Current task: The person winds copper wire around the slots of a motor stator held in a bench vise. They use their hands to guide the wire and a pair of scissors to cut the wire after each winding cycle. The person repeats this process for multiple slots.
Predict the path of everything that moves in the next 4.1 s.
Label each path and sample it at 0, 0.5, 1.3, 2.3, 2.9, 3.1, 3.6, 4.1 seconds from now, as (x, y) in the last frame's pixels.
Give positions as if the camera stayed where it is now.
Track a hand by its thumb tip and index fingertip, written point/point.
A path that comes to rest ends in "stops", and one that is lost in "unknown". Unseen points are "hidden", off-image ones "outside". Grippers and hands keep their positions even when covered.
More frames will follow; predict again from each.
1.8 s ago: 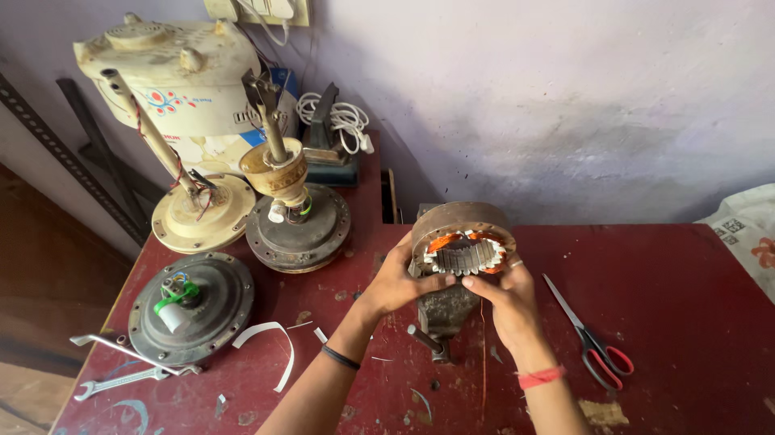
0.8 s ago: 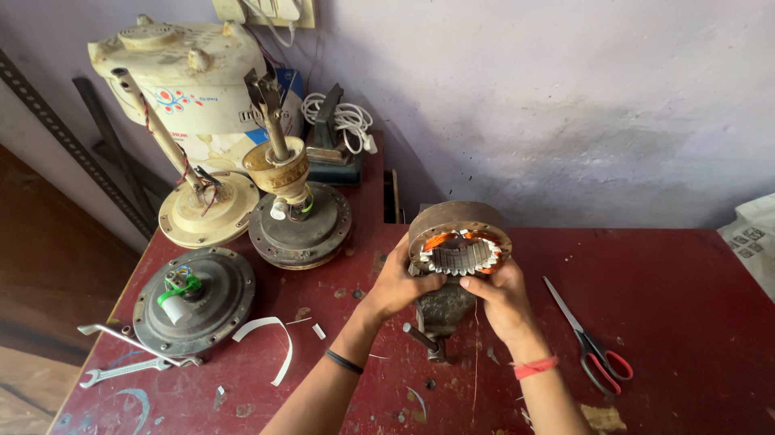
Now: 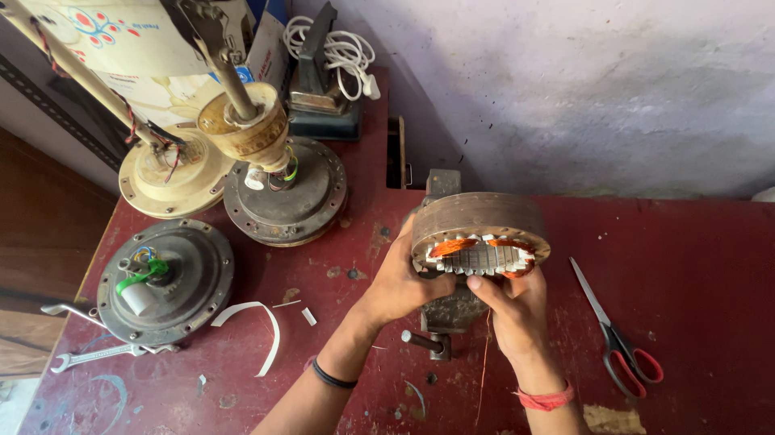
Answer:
thin copper wire strand: (486, 356) (487, 374) (489, 361) (488, 341) (485, 359) (488, 367) (491, 289) (477, 363)
left hand: (450, 284)/(455, 221) (453, 284)/(450, 209) (446, 281)/(445, 210) (443, 285)/(450, 217) (452, 279)/(445, 209) (451, 279)/(447, 209) (449, 274)/(450, 218) (448, 272)/(446, 217)
right hand: (474, 283)/(485, 246) (479, 281)/(490, 247) (479, 281)/(489, 246) (481, 287)/(492, 250) (476, 280)/(489, 245) (477, 280)/(490, 245) (491, 297)/(494, 289) outside

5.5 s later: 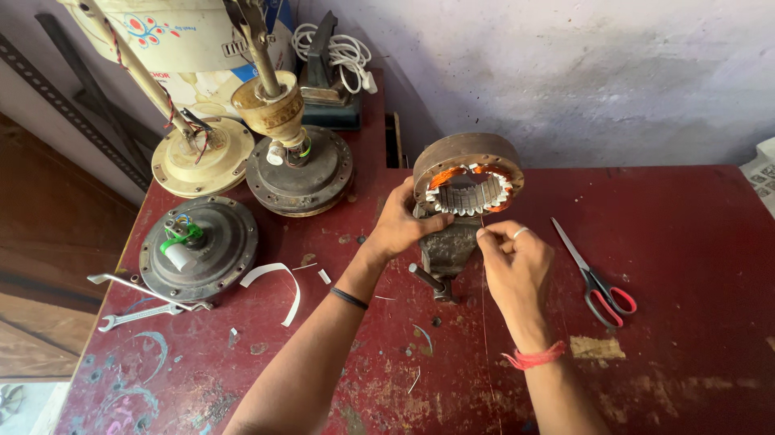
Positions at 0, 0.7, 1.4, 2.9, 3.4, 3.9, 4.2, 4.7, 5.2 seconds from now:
thin copper wire strand: (484, 314) (474, 333) (506, 314) (478, 334) (483, 351) (476, 345) (478, 353) (483, 339) (483, 338)
left hand: (450, 222)/(444, 184) (463, 284)/(480, 262) (462, 253)/(449, 238) (433, 121)/(464, 149) (431, 118)/(463, 160) (399, 169)/(436, 167) (442, 221)/(453, 186) (454, 221)/(457, 176) (451, 227)/(451, 178)
right hand: (484, 233)/(484, 232) (476, 358)/(473, 356) (502, 230)/(505, 225) (452, 234)/(455, 223) (455, 234)/(459, 229) (451, 234)/(455, 225) (456, 233)/(463, 219) (477, 221)/(478, 219) (476, 220)/(477, 227)

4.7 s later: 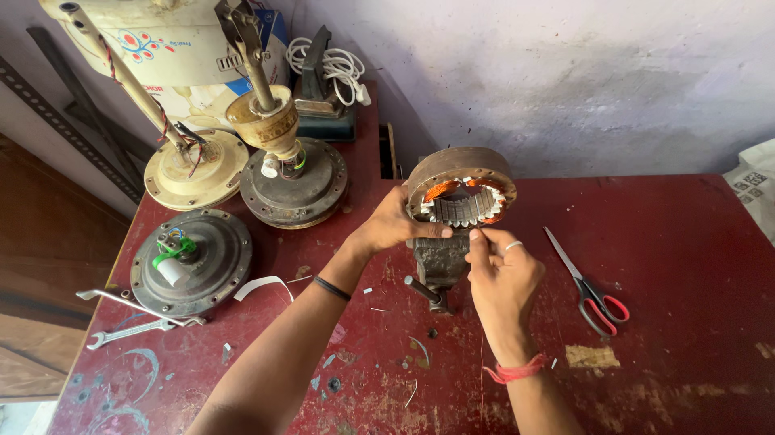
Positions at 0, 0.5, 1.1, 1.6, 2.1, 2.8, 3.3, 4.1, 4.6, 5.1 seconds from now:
thin copper wire strand: (482, 356) (482, 355) (480, 235) (477, 232) (478, 286) (462, 261) (471, 245) (486, 335) (482, 263) (475, 283)
left hand: (451, 236)/(453, 191) (448, 242)/(446, 192) (450, 238)/(442, 181) (451, 237)/(448, 186) (453, 240)/(445, 175) (479, 307)/(470, 303) (469, 257)/(469, 292) (485, 243)/(490, 276) (494, 283)/(494, 313) (485, 311)/(486, 341)
right hand: (474, 236)/(475, 233) (473, 234)/(473, 242) (480, 240)/(477, 254) (478, 237)/(478, 250) (481, 225)/(513, 190) (505, 238)/(469, 191) (510, 225)/(465, 179) (519, 223)/(473, 190) (496, 237)/(473, 190) (474, 237)/(469, 200)

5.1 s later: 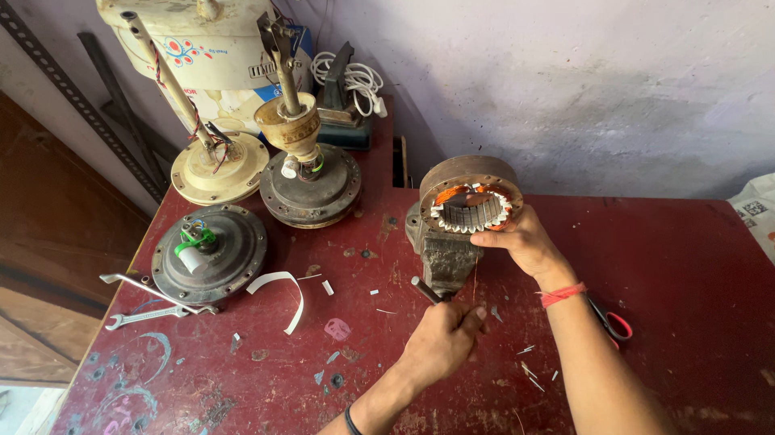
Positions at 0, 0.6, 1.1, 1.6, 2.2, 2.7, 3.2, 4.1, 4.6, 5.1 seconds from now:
thin copper wire strand: (475, 284) (478, 301) (479, 297) (482, 296) (484, 310) (482, 312) (479, 398) (488, 411) (504, 386) (508, 382)
left hand: (483, 309)/(482, 339) (430, 258)/(414, 253) (456, 242)/(446, 194) (453, 240)/(447, 201) (452, 236)/(452, 206) (449, 235)/(449, 197) (446, 235)/(453, 198) (435, 232)/(447, 197) (440, 229)/(450, 201) (455, 241)/(453, 208)
right hand: (476, 241)/(473, 207) (467, 238)/(469, 203) (468, 242)/(471, 199) (473, 246)/(472, 213) (471, 241)/(464, 222) (470, 250)/(483, 213) (450, 237)/(458, 231) (447, 238)/(459, 233) (455, 238)/(461, 241) (457, 248)/(459, 243)

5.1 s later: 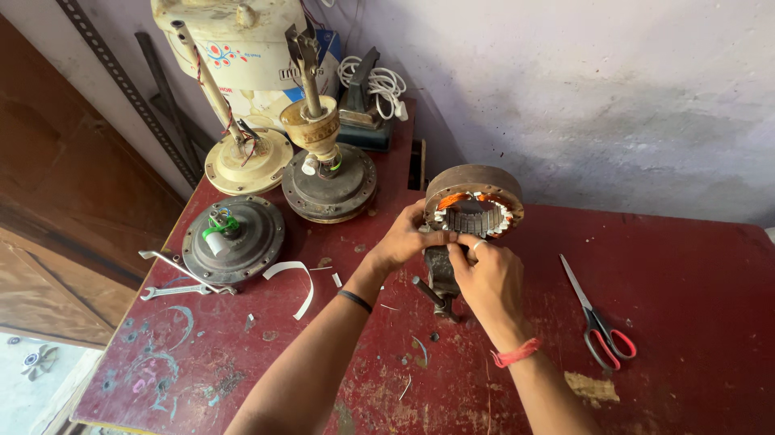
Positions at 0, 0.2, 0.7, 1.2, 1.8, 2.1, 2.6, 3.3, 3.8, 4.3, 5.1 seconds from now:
thin copper wire strand: (488, 375) (492, 373) (473, 283) (467, 285) (470, 285) (477, 273) (477, 262) (475, 265) (473, 263) (475, 268) (488, 329)
left hand: (452, 238)/(454, 207) (451, 240)/(456, 208) (446, 239)/(454, 204) (446, 240)/(454, 201) (444, 237)/(448, 197) (443, 239)/(444, 197) (442, 240)/(442, 193) (445, 240)/(444, 194) (446, 239)/(442, 190) (444, 239)/(440, 189) (452, 237)/(421, 191)
right hand: (452, 245)/(455, 241) (452, 253)/(458, 238) (469, 247)/(475, 241) (468, 243)/(472, 242) (469, 241)/(470, 243) (522, 244)/(521, 238) (475, 192)/(454, 191) (455, 189)/(450, 198) (450, 192)/(441, 198) (454, 196)/(443, 198) (456, 188)/(455, 198)

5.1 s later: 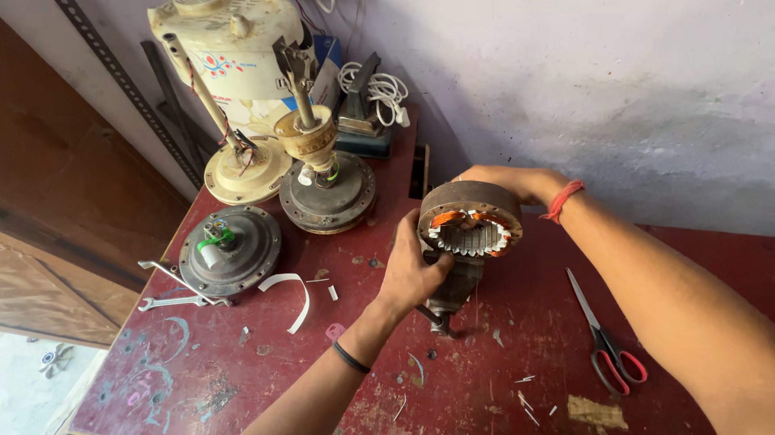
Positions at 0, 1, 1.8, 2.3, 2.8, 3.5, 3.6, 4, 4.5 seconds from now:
thin copper wire strand: (489, 350) (491, 345) (486, 344) (483, 322) (485, 319) (480, 294) (481, 295) (482, 300) (484, 301)
left hand: (451, 254)/(418, 205) (470, 271)/(466, 265) (464, 272)/(466, 263) (460, 274)/(466, 265) (461, 277)/(470, 262) (454, 281)/(464, 258) (456, 283)/(466, 259) (456, 285)/(468, 261) (454, 287)/(473, 262)
right hand: (456, 201)/(455, 211) (456, 195)/(455, 208) (458, 201)/(448, 206) (460, 202)/(451, 208) (469, 221)/(458, 217) (463, 205)/(467, 215) stops

